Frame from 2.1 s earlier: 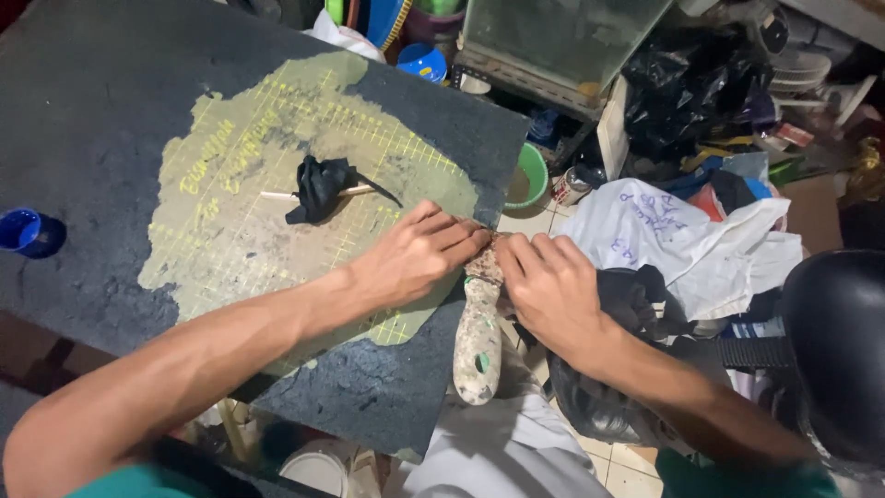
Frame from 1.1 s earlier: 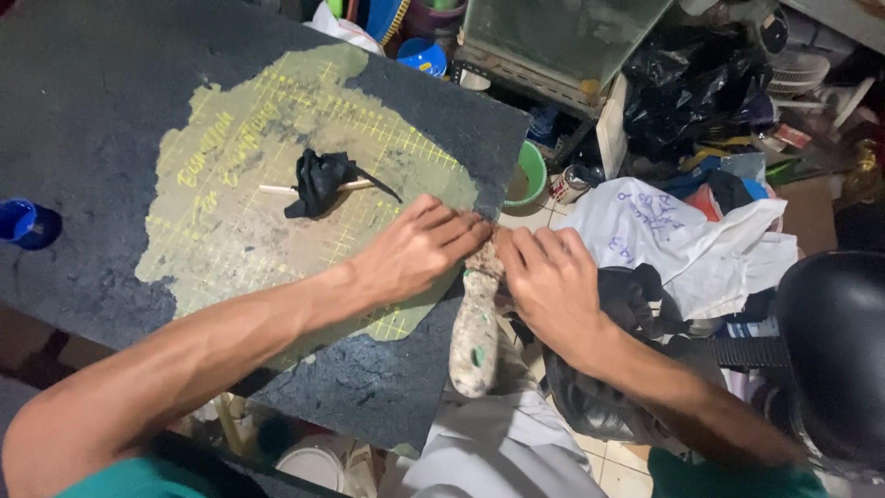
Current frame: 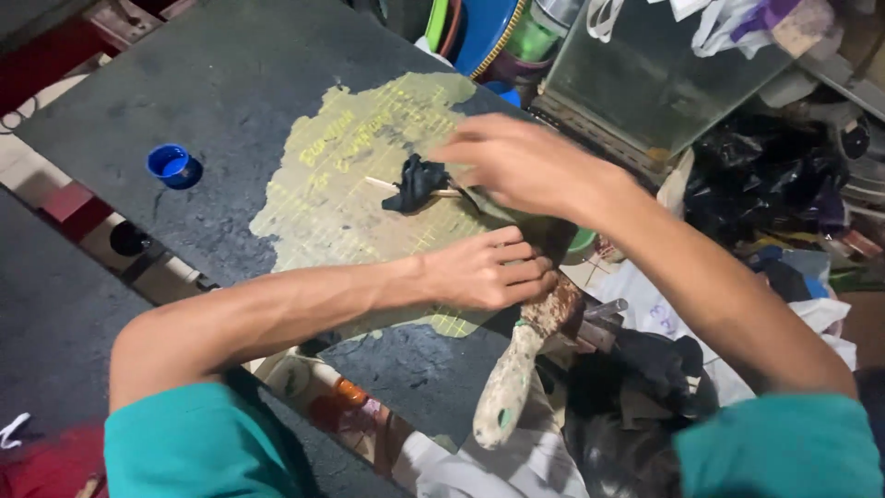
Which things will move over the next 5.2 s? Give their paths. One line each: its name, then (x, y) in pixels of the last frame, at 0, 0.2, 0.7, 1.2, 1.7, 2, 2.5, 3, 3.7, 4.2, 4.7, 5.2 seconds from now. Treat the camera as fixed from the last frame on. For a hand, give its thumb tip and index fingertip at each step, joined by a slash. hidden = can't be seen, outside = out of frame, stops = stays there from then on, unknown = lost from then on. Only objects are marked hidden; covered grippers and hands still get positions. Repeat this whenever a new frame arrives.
paint-spattered putty knife with rusty blade: (524, 344) (527, 340) (527, 344) (527, 341) (525, 339) (525, 338) (526, 336) (525, 336) (532, 316) (540, 323) stops
crumpled black rag: (418, 184) (412, 192) (583, 229) (550, 251) (564, 232) (554, 237) (547, 238) (582, 234) (377, 198) stops
left hand: (546, 291)/(547, 276) (550, 285)/(540, 275) (537, 284)/(533, 277) (535, 281)/(533, 276) (533, 278)/(532, 276) (530, 278)/(530, 274) (534, 277)/(532, 274) (529, 275)/(533, 275) (500, 274)/(554, 255) (544, 268)/(553, 264) (539, 271)/(548, 269) (540, 266)/(550, 262)
right hand: (467, 181)/(440, 160) (425, 191)/(410, 176) (586, 231)/(586, 215) (585, 266)/(558, 269) (595, 247)/(575, 242) (586, 259)/(569, 260) (569, 255)/(549, 260) (613, 231)/(600, 226) (568, 213)/(537, 188) (575, 297)/(573, 282) (578, 290)/(574, 283) (576, 284)/(576, 278)

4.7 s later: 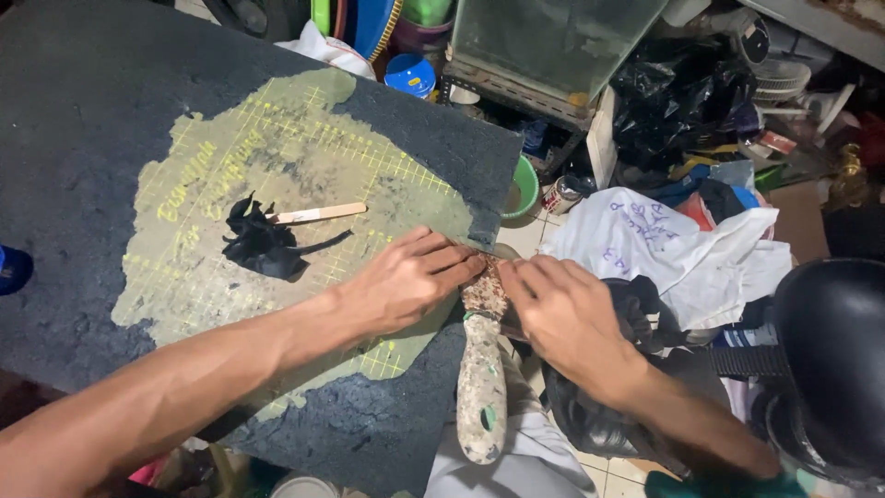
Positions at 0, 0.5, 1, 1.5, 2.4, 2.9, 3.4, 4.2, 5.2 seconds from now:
paint-spattered putty knife with rusty blade: (481, 338) (480, 331) (482, 332) (483, 321) (478, 320) (480, 317) (482, 318) (481, 311) (489, 312)
left hand: (465, 282)/(475, 276) (465, 276)/(475, 267) (468, 281)/(476, 267) (471, 274)/(473, 264) (464, 272)/(468, 262) (467, 273)/(470, 259) (466, 271)/(471, 260) stops
right hand: (512, 289)/(508, 280) (510, 283)/(508, 274) (513, 282)/(509, 275) (512, 276)/(509, 271) (512, 276)/(508, 273) (509, 275)/(505, 267) (511, 275)/(508, 270) (511, 269)/(506, 264) (515, 264)/(512, 260)

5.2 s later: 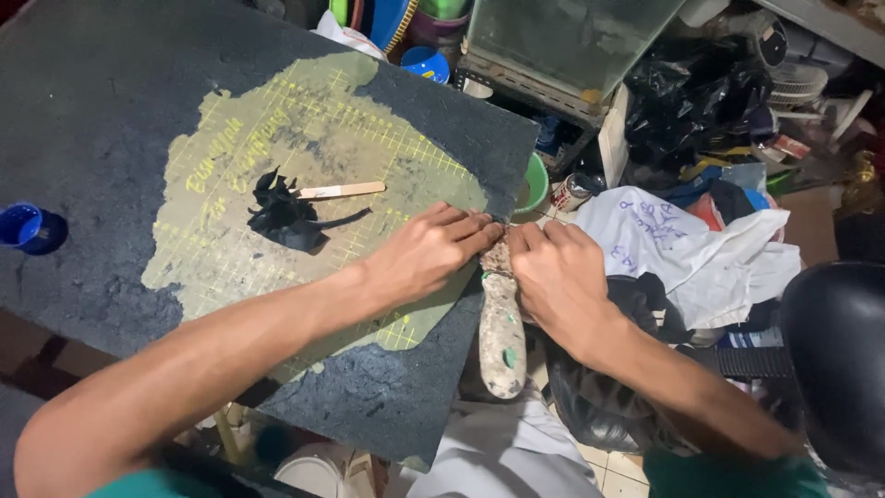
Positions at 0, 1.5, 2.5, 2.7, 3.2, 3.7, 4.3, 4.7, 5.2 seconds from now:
left hand: (480, 242)/(490, 238) (479, 255)/(490, 246) (483, 246)/(489, 237) (488, 245)/(494, 236) (493, 251)/(484, 250) (489, 249)/(481, 246) (482, 243)/(474, 245) stops
right hand: (526, 248)/(522, 244) (517, 269)/(508, 257) (522, 264)/(517, 252) (527, 259)/(519, 248) (528, 267)/(519, 253) (528, 267)/(520, 255) (518, 262)/(513, 251) stops

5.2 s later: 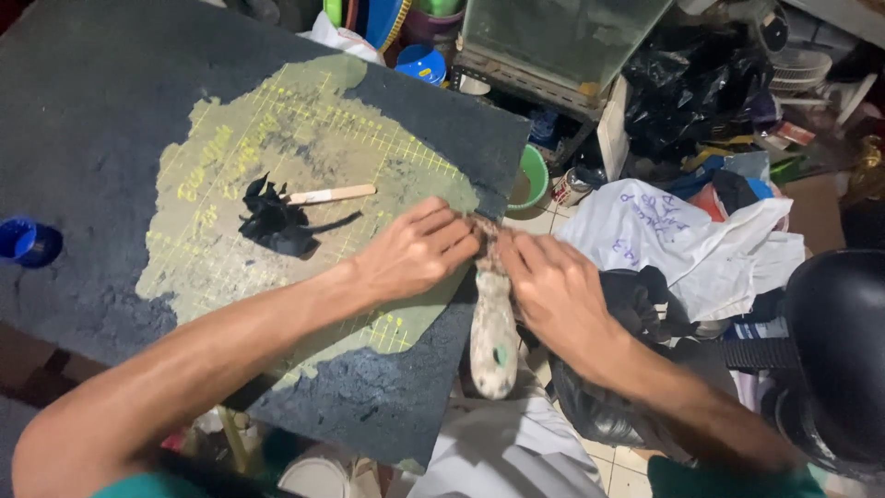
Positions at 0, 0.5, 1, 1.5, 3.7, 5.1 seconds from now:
paint-spattered putty knife with rusty blade: (492, 290) (496, 292) (522, 278) (667, 294) hidden (393, 252)
crumpled black rag: (277, 221) (277, 221) (277, 221) (277, 221) (507, 204) (506, 211)
left hand: (475, 247)/(467, 242) (481, 247)/(478, 243) (492, 257)/(496, 220) (481, 284)/(496, 237) (288, 15)/(295, 28) (444, 232)/(449, 224)
right hand: (512, 257)/(506, 251) (518, 263)/(512, 251) (522, 262)/(513, 254) (584, 253)/(584, 231) (521, 225)/(495, 210) (542, 245)/(513, 241)

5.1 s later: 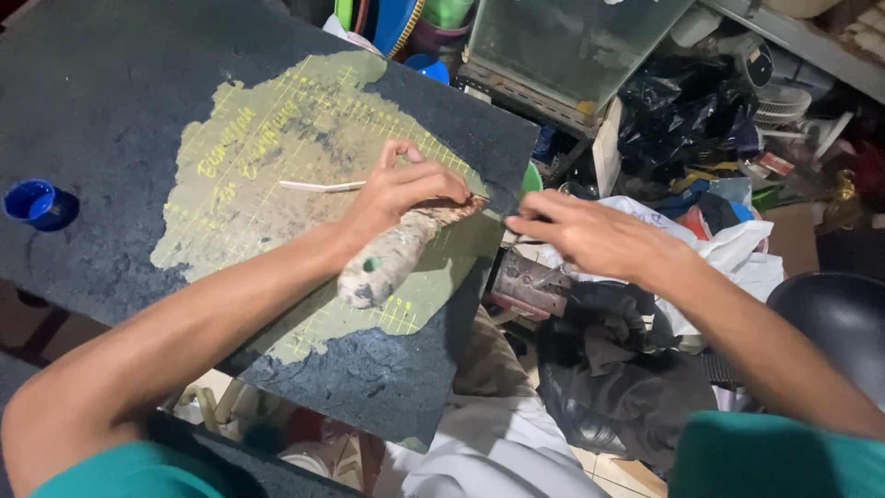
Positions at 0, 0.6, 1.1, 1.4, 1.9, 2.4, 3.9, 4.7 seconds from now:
paint-spattered putty knife with rusty blade: (412, 230) (431, 268) (452, 287) (475, 276) (501, 277) (490, 284) (509, 279) (512, 275)
crumpled black rag: (512, 208) (543, 142) (280, 162) stops
left hand: (462, 212)/(467, 207) (434, 223)/(479, 236) (433, 229)/(475, 242) (467, 238)/(489, 242) (481, 245)/(494, 235) (474, 242)/(486, 232) (484, 237)/(492, 230) (486, 233)/(492, 224)
right hand: (547, 238)/(520, 232) (524, 148)/(501, 122) (490, 158)/(462, 150) (525, 256)/(513, 225) (527, 241)/(510, 224) (526, 239)/(511, 224) (533, 239)/(518, 218) (541, 218)/(521, 212)

